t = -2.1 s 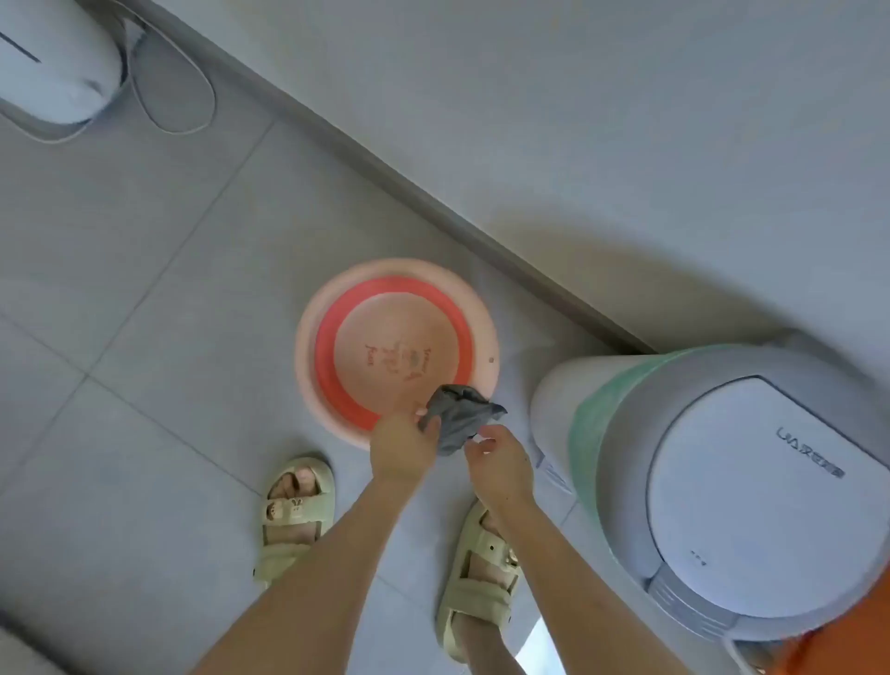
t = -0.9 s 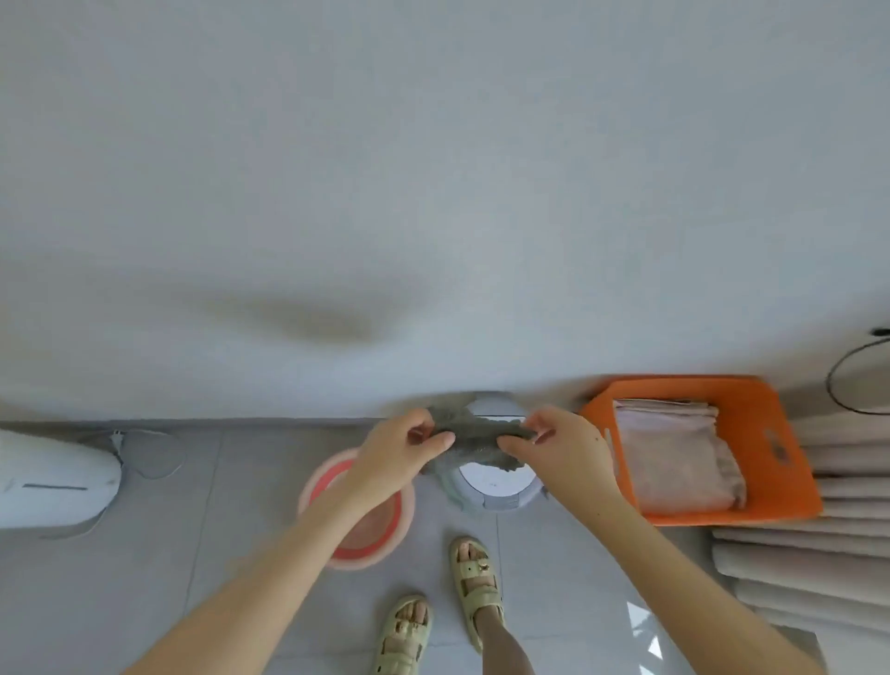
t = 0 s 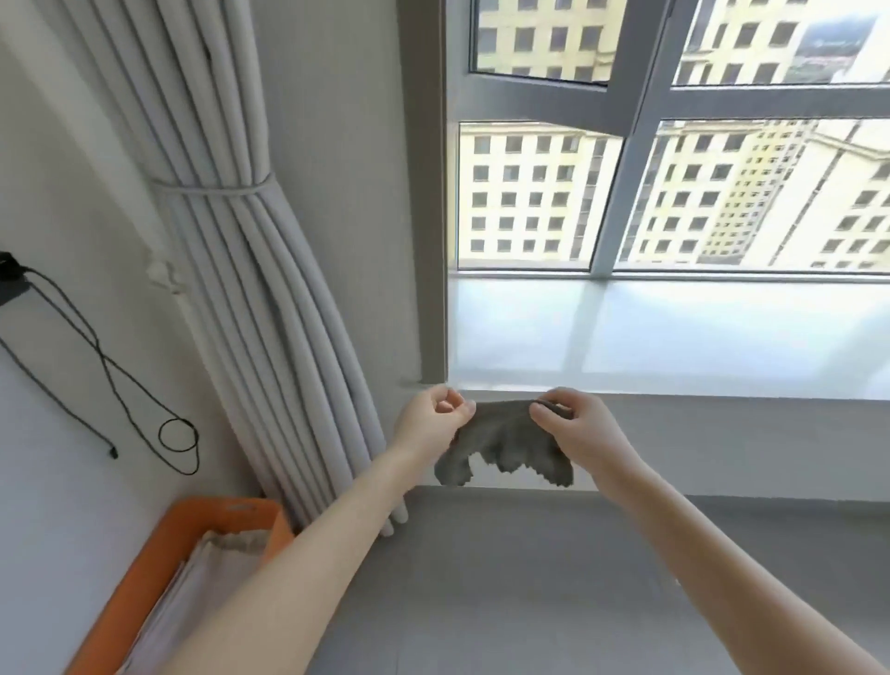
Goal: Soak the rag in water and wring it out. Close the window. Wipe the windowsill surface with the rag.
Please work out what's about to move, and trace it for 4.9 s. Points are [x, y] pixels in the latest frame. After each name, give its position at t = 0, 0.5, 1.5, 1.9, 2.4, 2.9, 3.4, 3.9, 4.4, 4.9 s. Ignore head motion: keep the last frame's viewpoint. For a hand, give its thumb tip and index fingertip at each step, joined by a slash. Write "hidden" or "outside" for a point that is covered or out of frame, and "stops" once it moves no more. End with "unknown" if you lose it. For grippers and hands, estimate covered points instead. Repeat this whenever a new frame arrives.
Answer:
gray cleaning rag: [505, 440] [588, 369] [624, 266] [619, 268] [602, 254] [569, 304] [536, 287] [562, 296] [580, 295] [550, 295]
gray-framed casement window sash: [545, 50] [545, 50] [594, 83] [592, 88] [577, 101] hidden hidden hidden hidden hidden
left hand: [473, 400]/[466, 416] [609, 319]/[601, 327] [657, 99]/[643, 115] [662, 111]/[660, 105] [614, 155]/[615, 146] [527, 261]/[528, 256] [495, 318]/[490, 313] [493, 315]/[489, 312] [495, 313]/[486, 317] [483, 314]/[474, 317]
right hand: [534, 406]/[526, 415] [593, 336]/[595, 328] [621, 255]/[619, 247] [617, 259]/[615, 254] [602, 247]/[601, 239] [563, 309]/[561, 319] [529, 298]/[525, 291] [575, 279]/[571, 277] [573, 300]/[569, 298] [553, 305]/[538, 297]

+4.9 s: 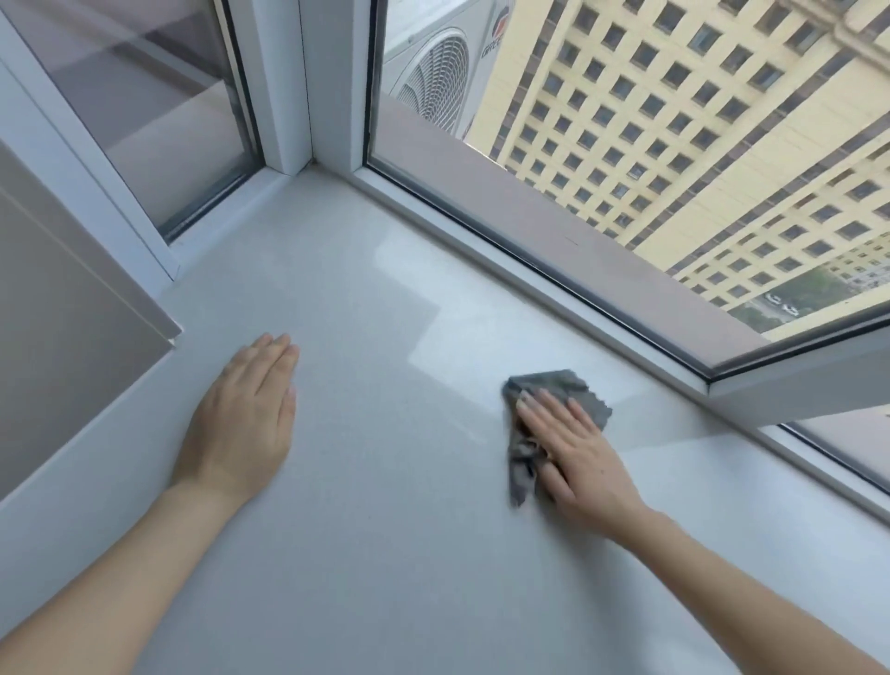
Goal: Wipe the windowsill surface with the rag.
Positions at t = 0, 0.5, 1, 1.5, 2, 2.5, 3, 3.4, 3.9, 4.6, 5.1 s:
gray cleaning rag: [548, 418] [506, 315] [465, 290] [348, 230] [338, 196] [273, 279] [276, 357] [299, 288] [315, 258] [317, 201] [264, 506]
left hand: [287, 379]/[286, 355] [273, 379]/[289, 351] [266, 379]/[291, 354] [232, 352]/[270, 348] [254, 354]/[279, 354] [219, 362]/[245, 373] [10, 426]/[56, 428] [12, 436]/[53, 435] [3, 420]/[58, 429] [119, 347]/[136, 296] [113, 331]/[126, 324]
right hand: [533, 456]/[514, 396] [493, 331]/[482, 287] [449, 303]/[441, 264] [324, 246]/[311, 208] [309, 200]/[308, 167] [256, 306]/[212, 289] [253, 400]/[208, 376] [255, 315]/[253, 273] [281, 270]/[279, 236] [295, 202]/[294, 182] [221, 533]/[185, 513]

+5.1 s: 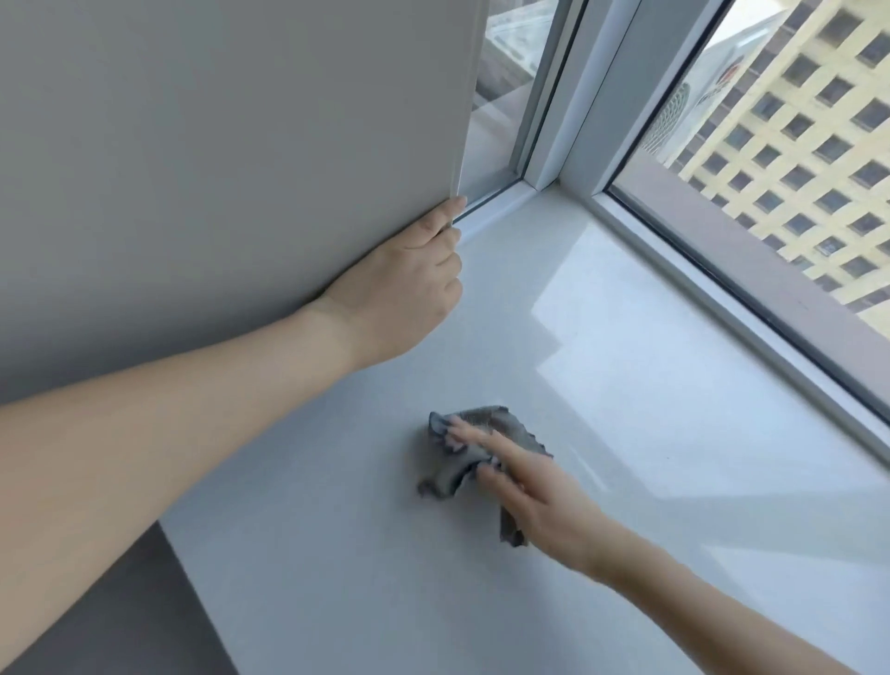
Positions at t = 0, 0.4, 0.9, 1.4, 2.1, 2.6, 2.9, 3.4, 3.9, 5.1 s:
gray cleaning rag: [483, 459] [588, 465] [503, 388] [516, 300] [496, 273] [568, 219] [599, 243] [620, 268] [598, 532] [371, 555]
left hand: [437, 283]/[426, 282] [439, 290]/[418, 288] [439, 270]/[413, 284] [459, 270]/[436, 290] [479, 255]/[448, 282] [475, 248]/[450, 282] [482, 240]/[461, 278] [515, 241]/[491, 270] [443, 354]/[449, 364] [120, 550]/[113, 548]
right hand: [472, 466]/[441, 440] [670, 400]/[662, 376] [454, 395]/[464, 345] [467, 300]/[475, 262] [462, 274]/[444, 258] [545, 213]/[542, 192] [587, 232]/[577, 219] [597, 271]/[590, 244] [563, 561]/[543, 503] [327, 630]/[305, 555]

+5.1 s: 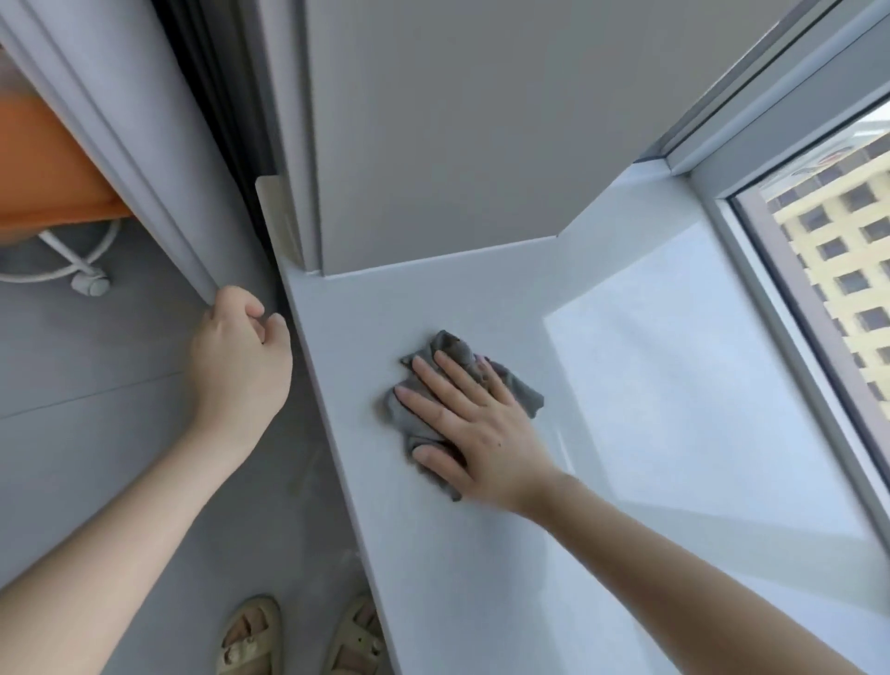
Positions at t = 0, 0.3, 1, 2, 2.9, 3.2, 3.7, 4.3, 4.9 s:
gray cleaning rag: [455, 406] [571, 280] [354, 370] [402, 498] [483, 457] [494, 637] [597, 652] [721, 504] [640, 432]
left hand: [267, 311]/[258, 309] [237, 312]/[235, 298] [151, 316]/[170, 291] [156, 340]/[192, 324] [389, 420]/[422, 407] [402, 437]/[435, 420] [474, 446]/[507, 433] [472, 358]/[507, 348] [502, 329]/[530, 316]
right hand: [416, 442]/[408, 382] [532, 252]/[576, 235] [300, 411]/[286, 364] [376, 539]/[369, 473] [463, 505]/[457, 451] outside/[456, 652] outside/[708, 614] [646, 454]/[673, 431] [551, 412]/[588, 375]

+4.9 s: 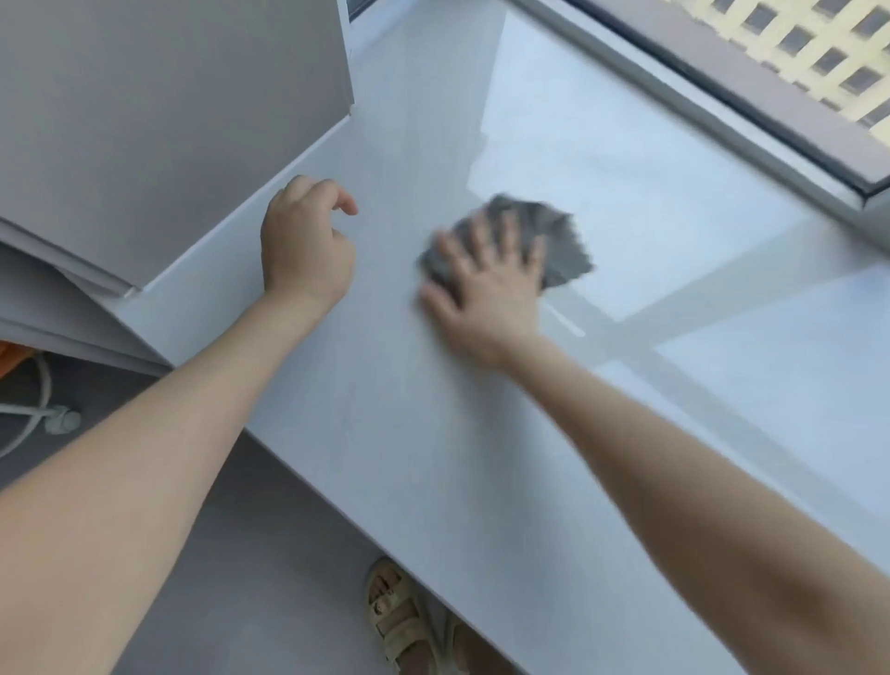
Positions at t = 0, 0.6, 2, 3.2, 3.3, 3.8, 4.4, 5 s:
gray cleaning rag: [509, 248] [359, 441] [618, 140] [824, 226] [819, 238] [847, 263] [786, 264] [612, 138]
left hand: [310, 234]/[345, 207] [289, 231]/[330, 201] [429, 121]/[446, 107] [586, 132]/[582, 125] [589, 144]/[598, 137] [603, 158]/[618, 166] [578, 204]/[594, 209] [476, 65]/[480, 56]
right hand: [428, 281]/[448, 227] [333, 526]/[312, 499] [563, 131]/[559, 112] [774, 203]/[772, 185] [771, 202]/[787, 189] [792, 242]/[803, 214] [712, 248]/[728, 223] [562, 150]/[551, 125]

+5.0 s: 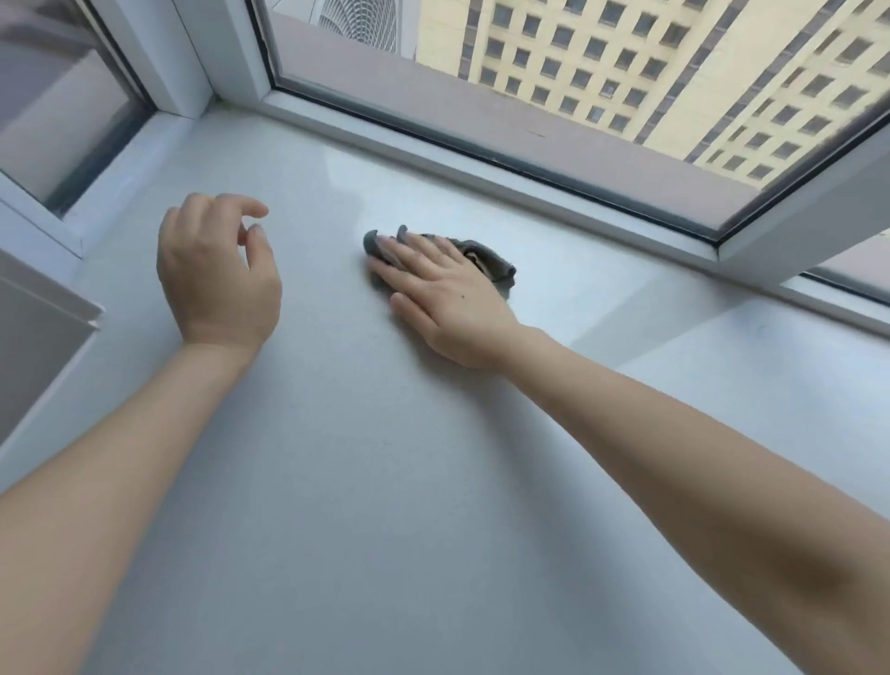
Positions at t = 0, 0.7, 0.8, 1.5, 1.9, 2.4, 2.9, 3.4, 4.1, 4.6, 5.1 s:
gray cleaning rag: [445, 264] [386, 302] [347, 442] [528, 412] [706, 567] outside outside outside outside [735, 547] [802, 566]
left hand: [246, 230]/[253, 213] [250, 255]/[267, 288] [238, 261]/[260, 289] [301, 365]/[309, 352] [352, 557]/[373, 491] [322, 636]/[312, 541] outside/[489, 614] [410, 661]/[424, 577] [461, 576]/[471, 510] [483, 460]/[492, 412] [555, 428]/[554, 399]
right hand: [394, 289]/[375, 257] [322, 337]/[308, 296] [299, 522]/[267, 479] [475, 441]/[452, 392] [639, 622]/[597, 535] outside outside outside outside/[817, 623] [671, 500]/[650, 455] [727, 538]/[687, 482]

